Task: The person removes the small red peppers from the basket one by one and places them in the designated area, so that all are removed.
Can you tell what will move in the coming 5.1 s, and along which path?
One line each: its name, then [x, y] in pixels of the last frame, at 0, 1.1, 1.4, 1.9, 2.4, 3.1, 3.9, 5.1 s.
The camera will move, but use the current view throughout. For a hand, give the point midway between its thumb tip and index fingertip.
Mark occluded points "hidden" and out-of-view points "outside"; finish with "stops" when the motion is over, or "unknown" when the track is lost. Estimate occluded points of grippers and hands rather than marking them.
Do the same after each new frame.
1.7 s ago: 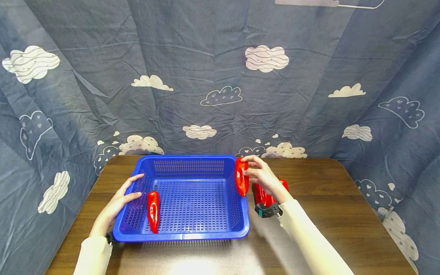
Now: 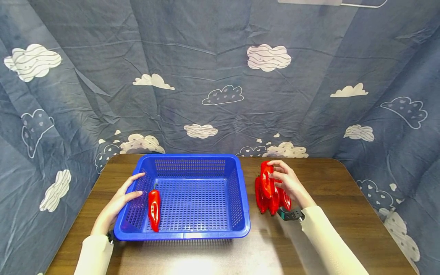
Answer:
small red pepper: [267, 180] [283, 183] [286, 184] [293, 186] [297, 190] [296, 194] stops
right hand: [274, 169] [289, 172] [292, 173] [299, 176] [302, 179] [301, 183] stops

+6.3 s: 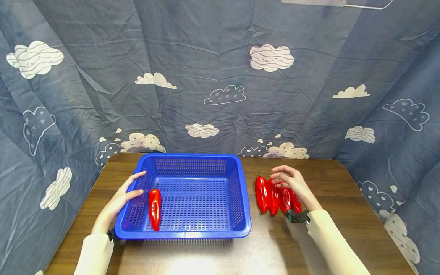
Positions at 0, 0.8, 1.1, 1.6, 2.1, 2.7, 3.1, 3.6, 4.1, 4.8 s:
right hand: [280, 172] [254, 167] [245, 167] [227, 169] [216, 172] [205, 177] [198, 180] [191, 184] [185, 188] [175, 194]

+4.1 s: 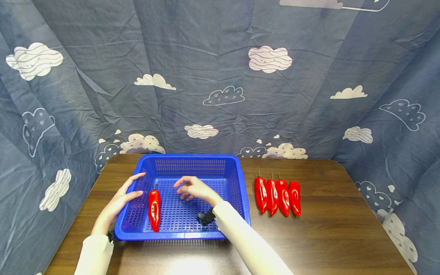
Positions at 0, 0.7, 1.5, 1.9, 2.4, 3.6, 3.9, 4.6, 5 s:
small red pepper: [155, 210] [155, 210] [155, 210] [154, 210] [156, 208] [171, 198] [175, 196] [182, 192] [188, 189]
right hand: [184, 189] [175, 194] [166, 198] [163, 200] [162, 200] [178, 189] [181, 187] [187, 183] [194, 180]

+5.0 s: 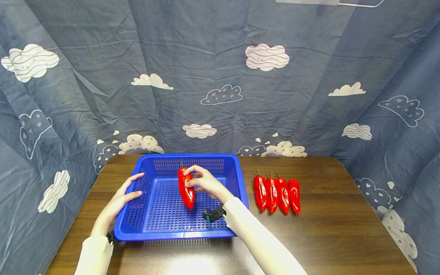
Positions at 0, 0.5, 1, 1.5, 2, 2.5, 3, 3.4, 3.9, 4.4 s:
small red pepper: [186, 189] [191, 185] [198, 182] [205, 181] [211, 179] [219, 178] [226, 177] [233, 177] [240, 177] [247, 178]
right hand: [192, 179] [197, 177] [204, 172] [211, 171] [218, 170] [226, 169] [234, 167] [240, 167] [247, 167] [255, 167]

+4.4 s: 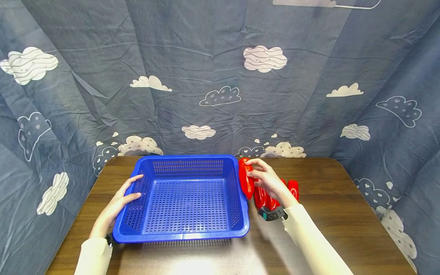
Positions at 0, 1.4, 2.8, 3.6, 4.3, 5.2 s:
small red pepper: [246, 179] [261, 185] [284, 187] [297, 191] [306, 194] [306, 198]
right hand: [254, 168] [268, 175] [290, 177] [303, 179] [312, 182] [312, 187]

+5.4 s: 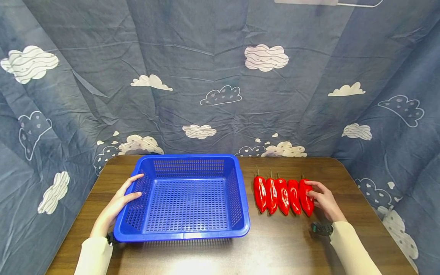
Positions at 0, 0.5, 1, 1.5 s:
right hand: [311, 186] [310, 187] [315, 181] [310, 176]

